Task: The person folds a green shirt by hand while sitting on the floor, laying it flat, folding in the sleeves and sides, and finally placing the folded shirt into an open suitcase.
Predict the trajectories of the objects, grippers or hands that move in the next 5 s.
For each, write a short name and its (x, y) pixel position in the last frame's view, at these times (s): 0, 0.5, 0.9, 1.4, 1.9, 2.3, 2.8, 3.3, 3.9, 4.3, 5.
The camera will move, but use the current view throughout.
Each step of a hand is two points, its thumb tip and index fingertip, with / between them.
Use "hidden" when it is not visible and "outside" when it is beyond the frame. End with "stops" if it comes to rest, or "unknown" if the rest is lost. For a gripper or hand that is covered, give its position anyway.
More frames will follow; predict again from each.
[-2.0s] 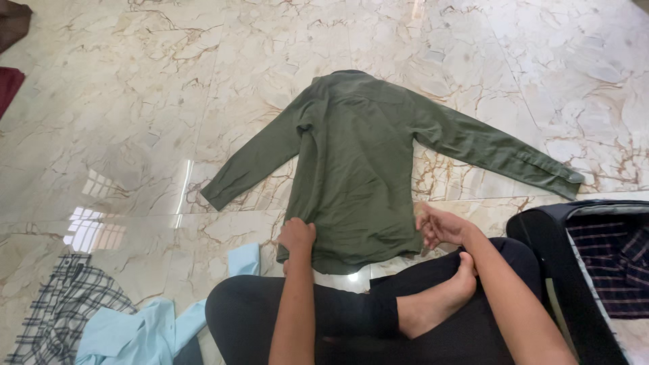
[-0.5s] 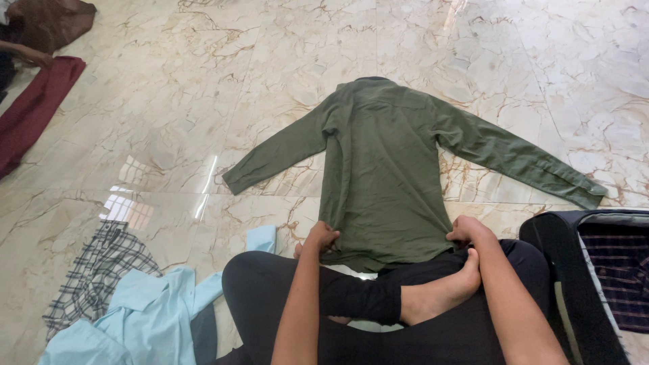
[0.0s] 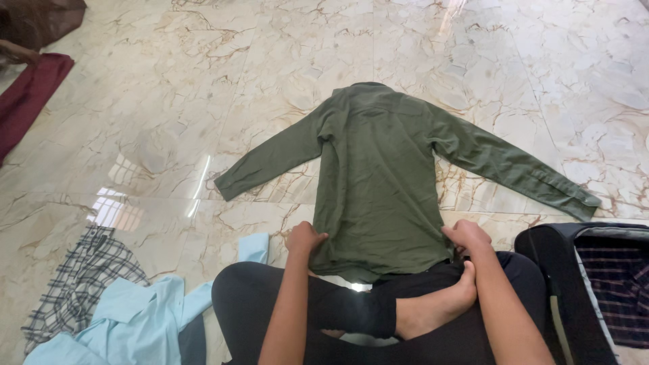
green long-sleeved shirt: (378, 180) (378, 181) (382, 189) (380, 190) (374, 178) (379, 183) (379, 187) (385, 188) (382, 195) stops
left hand: (326, 237)/(313, 237) (248, 200)/(234, 201) (230, 192)/(211, 200) (236, 180)/(223, 181) (306, 187)/(314, 176) (343, 252)/(349, 227) (350, 273)/(346, 232) (358, 250)/(339, 235) (323, 171)/(312, 172) (319, 157)/(316, 160) (329, 177)/(324, 186)
right hand: (445, 230)/(455, 243) (433, 232)/(453, 204) (440, 235)/(457, 209) (436, 235)/(453, 211) (433, 228)/(451, 203) (434, 223)/(452, 202) (442, 241)/(456, 233) (444, 225)/(458, 217) (441, 215)/(447, 213) stops

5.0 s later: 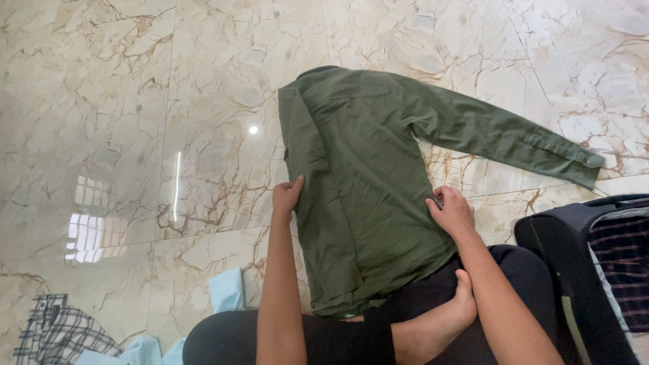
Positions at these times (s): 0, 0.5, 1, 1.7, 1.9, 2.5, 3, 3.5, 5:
green long-sleeved shirt: (362, 188) (361, 187) (361, 187) (358, 183) (360, 184) (360, 183) (361, 189) (361, 190) (281, 163)
left hand: (299, 178)/(297, 188) (299, 159)/(285, 159) (292, 153)/(288, 154) (331, 181)/(308, 164) (335, 195)/(310, 177) (349, 234)/(330, 211) (358, 269)/(341, 237) (334, 263)/(304, 253) (168, 165)/(157, 159)
right hand: (429, 201)/(437, 197) (429, 200)/(437, 196) (427, 201)/(436, 196) (425, 199)/(433, 193) (424, 196)/(432, 190) (422, 199)/(436, 193) (420, 221)/(442, 204) (425, 235)/(438, 215) (411, 229)/(412, 227)

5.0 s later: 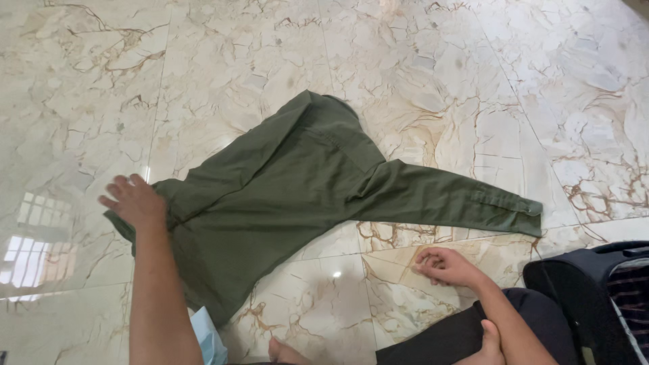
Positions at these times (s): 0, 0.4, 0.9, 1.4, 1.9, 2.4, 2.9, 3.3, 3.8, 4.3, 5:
green long-sleeved shirt: (279, 193) (257, 207) (269, 209) (275, 222) (305, 252) (305, 230) (304, 224) (306, 219) (335, 210) (352, 213) (345, 219)
left hand: (152, 193)/(140, 186) (252, 298)/(230, 266) (238, 305)/(210, 282) (248, 308)/(223, 271) (251, 327)/(233, 308) (245, 311)/(232, 304) (224, 267)/(193, 257) (220, 259)/(189, 250) (241, 254)/(212, 230) (235, 256)/(209, 241) (263, 285)/(237, 273)
right hand: (420, 269)/(420, 266) (500, 187)/(526, 186) (509, 198)/(515, 199) (625, 257)/(625, 260) outside/(636, 360) (563, 310)/(576, 300) (411, 171)/(417, 165) (396, 145)/(409, 139) (438, 146)/(449, 146) (464, 184)/(478, 191) (460, 231)/(469, 228)

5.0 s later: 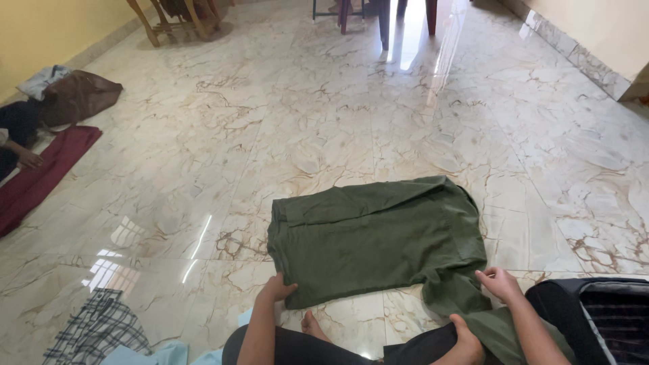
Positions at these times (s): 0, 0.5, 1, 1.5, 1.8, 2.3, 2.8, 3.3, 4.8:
green long-sleeved shirt: (373, 241) (377, 245) (378, 249) (376, 254) (379, 252) (376, 251) (384, 267) (384, 271) (376, 239)
left hand: (300, 284)/(282, 273) (294, 303)/(285, 295) (342, 336)/(326, 331) (363, 352)/(354, 355) (361, 350)/(354, 352) (359, 346)/(351, 349) (361, 346)/(354, 350) (361, 350)/(354, 352) (305, 319)/(299, 296)
right hand: (471, 269)/(482, 271) (503, 321)/(507, 310) (495, 356)/(517, 325) outside/(547, 351) outside/(563, 359) (584, 358)/(582, 341) (604, 352)/(610, 342) outside (471, 273)/(479, 266)

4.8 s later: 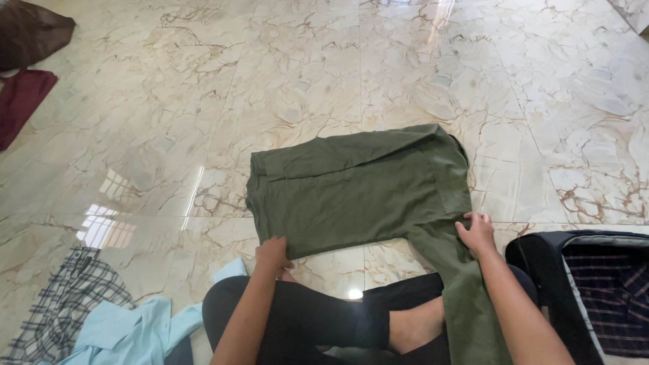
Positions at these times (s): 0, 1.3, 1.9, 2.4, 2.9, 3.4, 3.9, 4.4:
green long-sleeved shirt: (360, 190) (358, 206) (361, 210) (361, 197) (357, 195) (359, 195) (358, 189) (358, 188)
left hand: (290, 268)/(283, 247) (279, 275)/(275, 264) (266, 257)/(257, 252) (260, 218)/(255, 217) (264, 210)/(257, 203) (296, 229)/(288, 211) (289, 227)/(291, 227) (273, 247)/(267, 228)
right hand: (453, 220)/(462, 212) (460, 235)/(474, 244) (482, 232)/(480, 238) (476, 173)/(475, 176) (460, 170)/(455, 172) (464, 221)/(466, 213) (474, 230)/(470, 231) (459, 194)/(460, 200)

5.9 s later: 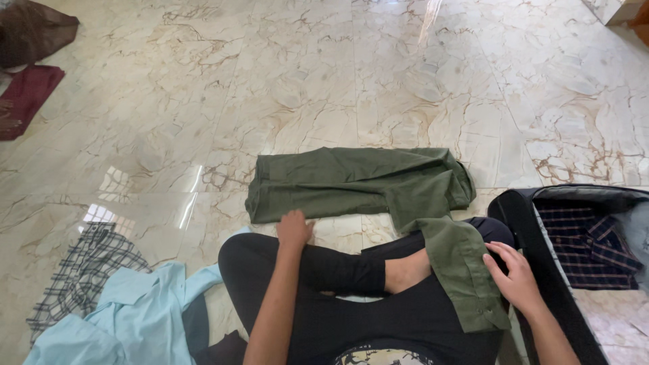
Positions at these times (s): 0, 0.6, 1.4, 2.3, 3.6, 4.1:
left hand: (314, 223)/(300, 217) (419, 293)/(409, 262) (329, 200)/(333, 197) (287, 196)/(290, 194) (267, 194)/(263, 192) (290, 196)/(285, 192)
right hand: (486, 257)/(489, 244) (471, 265)/(466, 252) (454, 202)/(451, 197) (406, 189)/(407, 182) (422, 171)/(417, 165) (396, 181)/(399, 178)

